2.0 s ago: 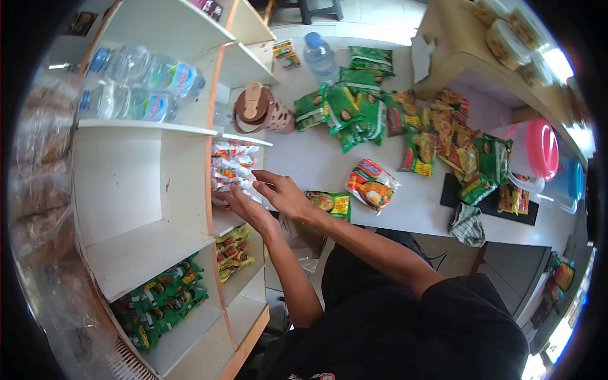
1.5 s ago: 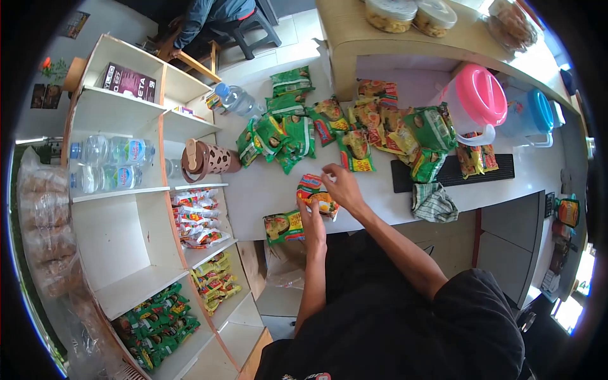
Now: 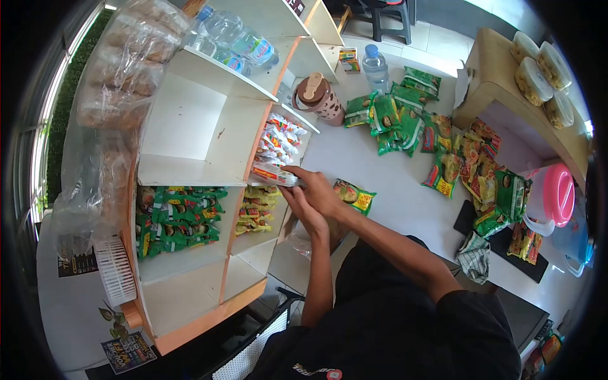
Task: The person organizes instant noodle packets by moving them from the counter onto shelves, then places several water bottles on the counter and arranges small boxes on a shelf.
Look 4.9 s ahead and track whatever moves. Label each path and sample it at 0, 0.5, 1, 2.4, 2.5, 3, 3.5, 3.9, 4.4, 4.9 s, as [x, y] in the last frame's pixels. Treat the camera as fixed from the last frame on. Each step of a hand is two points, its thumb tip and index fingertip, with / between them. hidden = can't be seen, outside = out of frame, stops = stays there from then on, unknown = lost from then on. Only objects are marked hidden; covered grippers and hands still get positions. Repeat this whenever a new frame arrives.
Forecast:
white and orange noodle packet: [274, 174] [263, 164] [254, 156] [268, 167] stops
yellow noodle packet: [483, 179] [483, 179] [483, 179] [483, 179] [483, 179] [483, 179] [486, 195] [474, 190] [475, 168] [473, 177]
yellow noodle packet: [469, 161] [469, 161] [469, 161] [469, 161] [469, 161] [469, 161] [472, 169] [474, 175] [476, 183] [480, 190]
green noodle packet: [511, 195] [511, 195] [511, 195] [511, 195] [511, 195] [511, 195] [510, 193] [505, 187] [501, 182] [502, 175]
left hand: [294, 188]/[280, 179] [256, 155]/[256, 148] [256, 154]/[263, 147] [373, 177]/[364, 162] [392, 181]/[391, 171] [468, 201]/[465, 186] [492, 190]/[484, 178] [476, 194]/[467, 182] [476, 180]/[470, 165] [479, 194]/[472, 179]
right hand: [293, 190]/[285, 169] [254, 160]/[250, 149] [259, 161]/[263, 160] [384, 170]/[384, 165] [413, 176]/[412, 171] [481, 213]/[485, 210] [490, 212]/[498, 209] [487, 207]/[491, 206] [484, 188]/[480, 190] [482, 204]/[484, 204]

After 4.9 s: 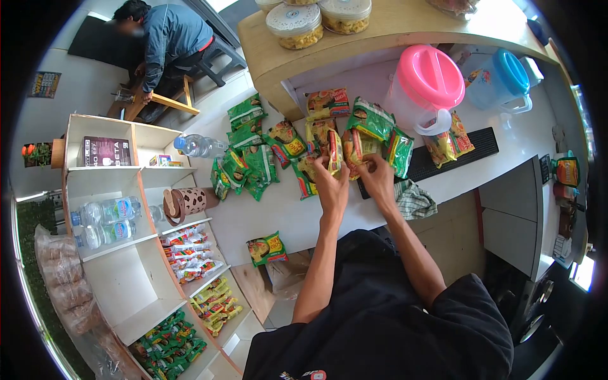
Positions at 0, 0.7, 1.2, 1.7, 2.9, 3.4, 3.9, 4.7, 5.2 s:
yellow noodle packet: [333, 152] [334, 158] [295, 166] [151, 280] [135, 262] stops
yellow noodle packet: [354, 152] [353, 153] [316, 148] [149, 250] [129, 249] stops
yellow noodle packet: [321, 126] [321, 126] [321, 126] [321, 126] [321, 126] [321, 126] [321, 126] [329, 139] [345, 142]
left hand: [345, 164]/[329, 158] [345, 170]/[328, 155] [318, 190]/[284, 171] [159, 287]/[149, 283] [137, 273]/[138, 263] [142, 279]/[143, 273] [254, 208]/[255, 194] [348, 151]/[317, 128] [359, 150]/[329, 128]
right hand: [360, 165]/[365, 161] [357, 165]/[358, 149] [318, 174]/[319, 152] [149, 269]/[146, 257] [145, 270]/[137, 258] [151, 267]/[142, 252] [260, 200]/[258, 183] [359, 166]/[380, 152] [362, 164]/[376, 156]

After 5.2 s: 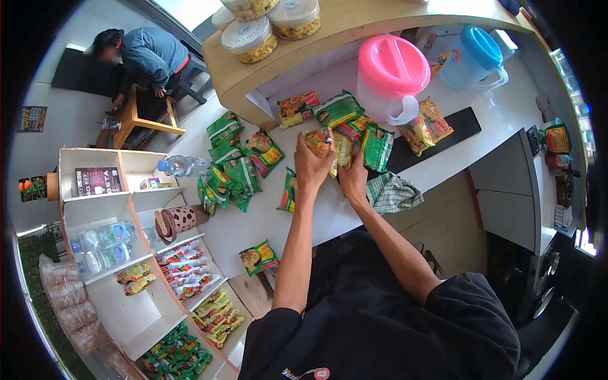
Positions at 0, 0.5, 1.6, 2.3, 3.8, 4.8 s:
yellow noodle packet: [318, 143] [321, 151] [154, 311] [145, 303] stops
yellow noodle packet: [341, 152] [337, 155] [147, 295] [142, 290] stops
yellow and red noodle packet: [298, 108] [298, 108] [298, 108] [298, 108] [299, 107] [313, 173]
left hand: [332, 150]/[300, 132] [327, 147]/[304, 145] [160, 318]/[157, 317] [145, 311]/[147, 307] [293, 125]/[293, 101] [322, 178]/[297, 181]
right hand: [339, 163]/[351, 154] [336, 170]/[339, 159] [147, 307]/[146, 297] [153, 295]/[147, 289] [400, 159]/[396, 156] [418, 143]/[429, 133]

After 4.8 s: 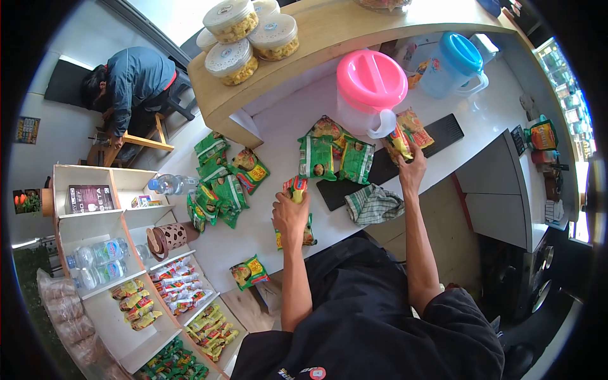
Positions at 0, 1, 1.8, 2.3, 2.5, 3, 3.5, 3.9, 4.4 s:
yellow and red noodle packet: [297, 189] [372, 168] [204, 271] [144, 343] [145, 333] [150, 338] [147, 338] hidden hidden
yellow and red noodle packet: [401, 142] [388, 166] [216, 224] [136, 321] [139, 316] [149, 320] [144, 324] stops
left hand: [306, 193]/[282, 197] [371, 170]/[358, 169] [247, 280]/[199, 269] [151, 336]/[150, 352] [149, 323]/[151, 342] [162, 324]/[162, 333] [147, 324]/[153, 336] unknown
right hand: [399, 154]/[410, 144] [387, 177]/[394, 175] [228, 249]/[223, 227] [144, 331]/[137, 323] [146, 323]/[142, 318] [158, 323]/[143, 317] [153, 325]/[145, 320] [154, 327]/[149, 322] [155, 327]/[151, 323]

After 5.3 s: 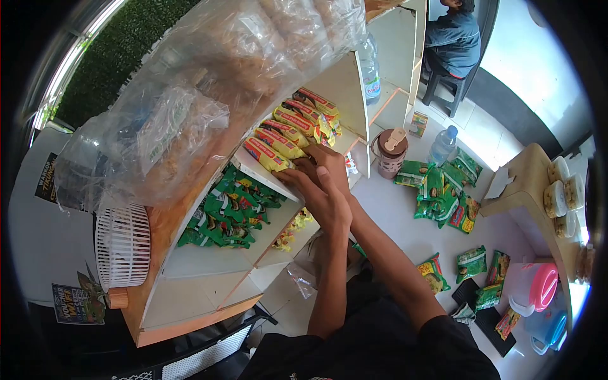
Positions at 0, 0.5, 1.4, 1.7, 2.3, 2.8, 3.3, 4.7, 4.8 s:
pair of yellow and red noodle packets: [507, 323] [507, 323] [507, 323] [507, 323] [512, 318] [510, 327] [492, 325] [309, 97] [313, 98]
right hand: [298, 164]/[306, 158] [313, 172]/[317, 161] [496, 323]/[497, 320] [506, 345]/[504, 344] [514, 332]/[509, 326] [510, 337]/[510, 333] [497, 339]/[496, 328] [317, 100]/[323, 84] [324, 111]/[332, 93]

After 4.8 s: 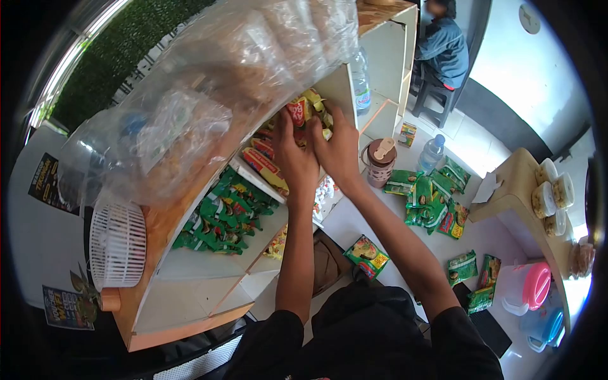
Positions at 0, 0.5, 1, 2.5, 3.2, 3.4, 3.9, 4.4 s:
pair of yellow and red noodle packets: [306, 108] [301, 105] [292, 100] [292, 100] [292, 100] hidden hidden hidden
green and yellow noodle packet: [367, 256] [367, 256] [367, 256] [391, 266] [383, 261] [360, 275] [270, 292] [260, 270]
green and yellow noodle packet: [422, 284] [422, 284] [422, 284] [392, 252] [396, 263] [374, 277] [275, 294] [263, 271]
left hand: [314, 124]/[285, 106] [321, 129]/[291, 109] [374, 244]/[355, 222] [395, 262]/[377, 252] [382, 273]/[373, 262] [359, 293]/[352, 283] [272, 311]/[266, 303] [255, 283]/[252, 275]
right hand: [317, 120]/[325, 103] [323, 132]/[325, 116] [413, 224]/[410, 219] [400, 254]/[409, 248] [391, 279]/[403, 265] [368, 297]/[381, 275] [276, 314]/[279, 292] [259, 285]/[266, 268]

